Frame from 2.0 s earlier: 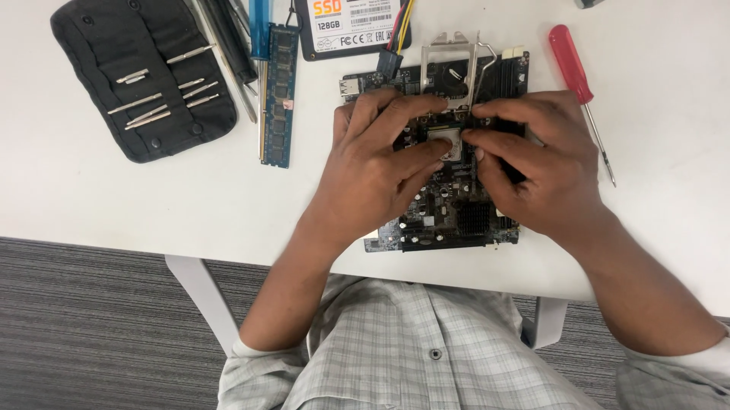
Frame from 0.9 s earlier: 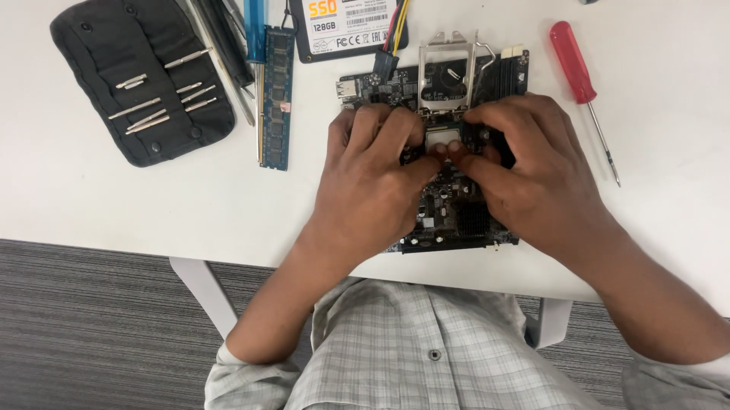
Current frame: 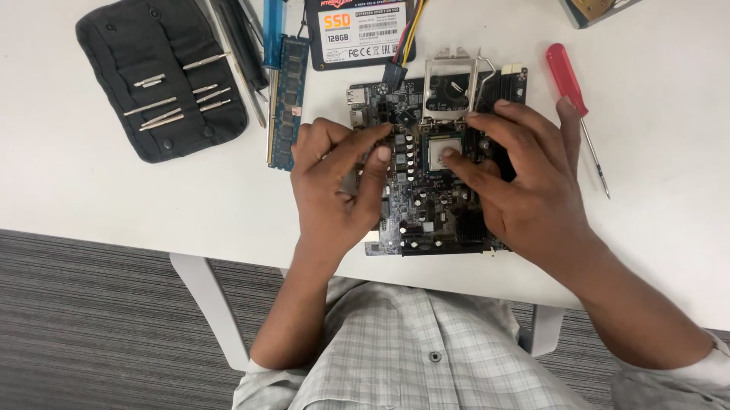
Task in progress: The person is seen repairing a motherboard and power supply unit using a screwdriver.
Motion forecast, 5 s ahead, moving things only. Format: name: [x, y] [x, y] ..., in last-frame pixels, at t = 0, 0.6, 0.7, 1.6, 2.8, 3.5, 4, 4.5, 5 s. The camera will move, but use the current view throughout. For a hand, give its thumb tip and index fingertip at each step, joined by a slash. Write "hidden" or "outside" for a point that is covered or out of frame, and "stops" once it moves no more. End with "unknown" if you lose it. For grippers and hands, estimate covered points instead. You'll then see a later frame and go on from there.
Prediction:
black motherboard: [440, 165] [443, 159] [445, 158] [452, 166] [449, 164] [452, 163] [452, 163] [454, 156] [457, 152]
square silver CPU chip: [445, 153] [449, 149] [452, 149] [454, 156] [453, 154] [466, 146] stops
metal CPU socket load plate: [449, 83] [449, 83] [449, 83] [449, 83] [449, 83] [449, 83] [460, 133] [462, 137] [465, 140]
metal CPU socket lever: [482, 83] [482, 83] [482, 83] [482, 83] [482, 83] [491, 82] [489, 133] [494, 143] [490, 150]
left hand: [385, 148]/[388, 128] [384, 150]/[369, 87] [385, 148]/[374, 90] [391, 158]/[385, 94] [381, 153]/[380, 92] [381, 152]/[380, 93] [382, 151]/[381, 94] [389, 150]/[390, 112] [458, 194]/[462, 169]
right hand: [480, 165]/[447, 160] [476, 163]/[449, 151] [467, 172]/[453, 155] [451, 171]/[459, 149] [459, 162]/[471, 130] [482, 106]/[510, 45] [488, 144]/[487, 124] [506, 168]/[503, 149] [509, 169]/[507, 167]

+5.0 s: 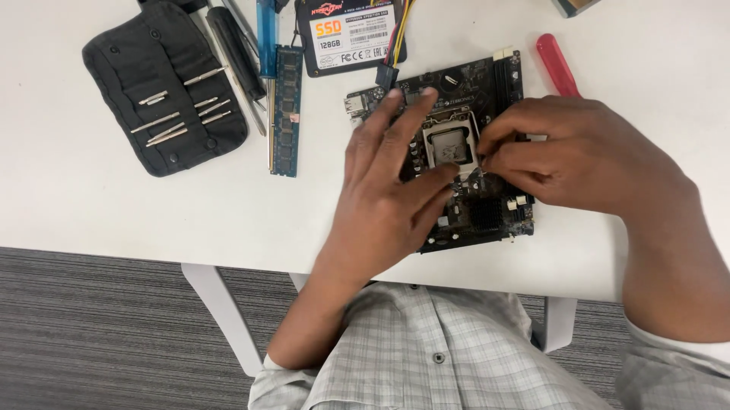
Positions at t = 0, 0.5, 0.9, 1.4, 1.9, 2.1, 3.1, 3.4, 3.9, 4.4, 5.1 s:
black motherboard: [447, 157] [447, 161] [462, 140] stops
metal CPU socket load plate: [452, 145] [454, 151] [455, 149] [456, 146] [455, 145] [453, 145] [476, 116] stops
metal CPU socket lever: [479, 154] [479, 153] [488, 130] [480, 148] [479, 147] [477, 147] [487, 113] [503, 108] [514, 69] stops
left hand: [451, 198]/[453, 173] [451, 193]/[451, 174] [438, 187]/[440, 171] [444, 203]/[446, 184] [448, 199]/[446, 186] [448, 201]/[444, 185] [372, 186]/[358, 160] [375, 177]/[359, 145] [389, 168]/[374, 135] [409, 162]/[377, 111] [469, 152]/[443, 81]
right hand: [501, 171]/[498, 169] [497, 184]/[495, 177] [498, 147]/[500, 135] [505, 172]/[492, 171] [504, 173]/[483, 168] [503, 166]/[491, 169] [505, 110]/[543, 78] [520, 106]/[543, 109] [467, 192]/[454, 150] [475, 155]/[469, 147] [704, 151]/outside

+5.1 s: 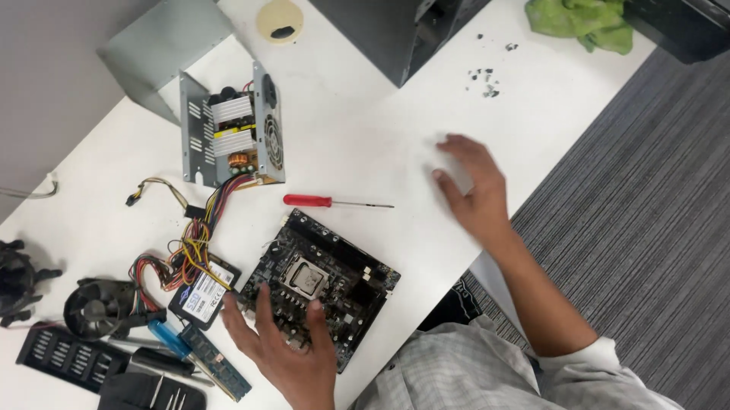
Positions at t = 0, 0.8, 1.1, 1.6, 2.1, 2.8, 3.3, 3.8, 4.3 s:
small silver screw: hidden hidden [484, 110] [469, 174] [431, 199] [417, 211] [463, 108] stops
left hand: [318, 302]/[265, 290] [392, 320]/[394, 312] [393, 319]/[395, 308] [403, 321]/[403, 311] [409, 324]/[410, 312] [409, 319]/[411, 311] [421, 318]/[422, 304] [434, 322]/[432, 297] [439, 311]/[434, 289]
right hand: [434, 172]/[438, 147] [478, 76]/[483, 77] [486, 111]/[486, 110] [468, 181]/[470, 170] [431, 204]/[439, 194] [416, 212]/[439, 193] [453, 156]/[458, 150] [510, 98]/[507, 80] [517, 103]/[512, 86]

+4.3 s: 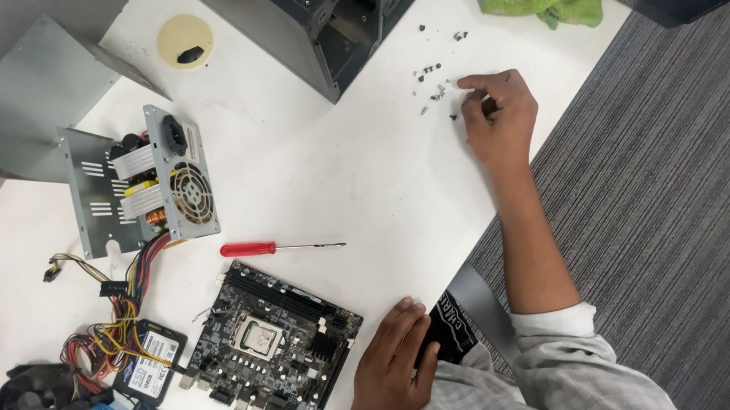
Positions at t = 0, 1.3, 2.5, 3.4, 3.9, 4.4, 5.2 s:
black motherboard: [274, 342] [274, 342] [274, 342] [274, 342] [274, 342] [274, 342] [264, 375]
small metal screw: hidden hidden [454, 44] [480, 70] [378, 214] [265, 363] [271, 382]
left hand: [436, 345]/[427, 321] [433, 341]/[425, 319] [434, 346]/[426, 324] [453, 374]/[439, 336] [430, 408]/[422, 379] outside outside
right hand: [473, 102]/[463, 85] [460, 100]/[455, 84] [460, 40]/[466, 22] [482, 70]/[486, 66] [385, 201]/[385, 194] [277, 353]/[263, 354] [288, 370]/[272, 377]

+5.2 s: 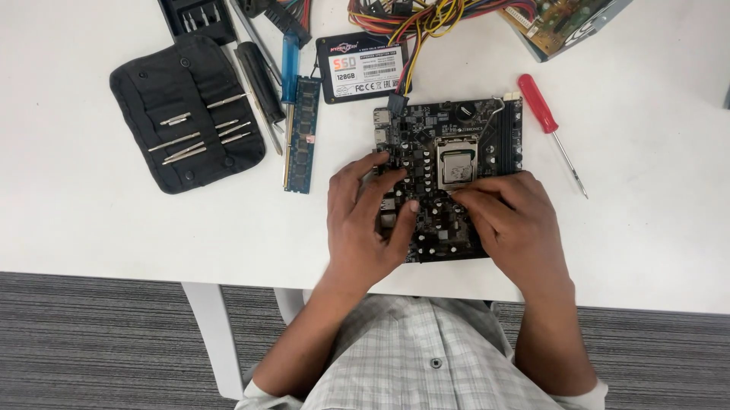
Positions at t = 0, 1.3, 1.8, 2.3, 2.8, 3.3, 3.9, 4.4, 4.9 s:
red-handled screwdriver: [553, 133] [553, 133] [553, 133] [553, 133] [553, 133] [553, 133] [552, 130] [561, 137] [570, 159]
left hand: [410, 202]/[398, 172] [438, 213]/[428, 180] [429, 209]/[427, 182] [431, 210]/[429, 184] [430, 210]/[428, 184] [429, 210]/[429, 184] [430, 208]/[429, 184] [446, 223]/[447, 209] [461, 241]/[457, 207]
right hand: [468, 205]/[460, 195] [466, 209]/[462, 195] [465, 202]/[464, 189] [462, 199]/[466, 187] [480, 191]/[478, 180] [475, 219]/[463, 203] [564, 161]/[559, 144] [560, 139]/[577, 102] [569, 168]/[611, 136]

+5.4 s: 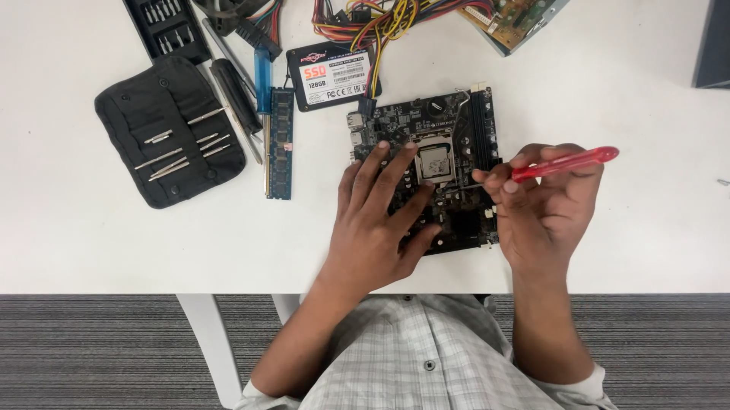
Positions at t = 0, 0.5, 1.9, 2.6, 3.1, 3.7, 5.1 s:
black motherboard: [427, 174] [427, 174] [427, 174] [427, 174] [427, 174] [427, 174] [412, 181]
red-handled screwdriver: [516, 175] [487, 191] hidden hidden hidden [484, 205] [487, 208]
left hand: [439, 232]/[427, 195] [464, 197]/[461, 148] [499, 231]/[538, 206] [532, 261]/[535, 198] [508, 240]/[545, 188] [493, 230]/[497, 184] [493, 233]/[502, 199]
right hand: [510, 178]/[544, 161] [482, 192]/[512, 178] [492, 206]/[489, 218] [497, 191]/[502, 215] [476, 203]/[491, 206] [458, 200]/[470, 183] [463, 200]/[465, 197]

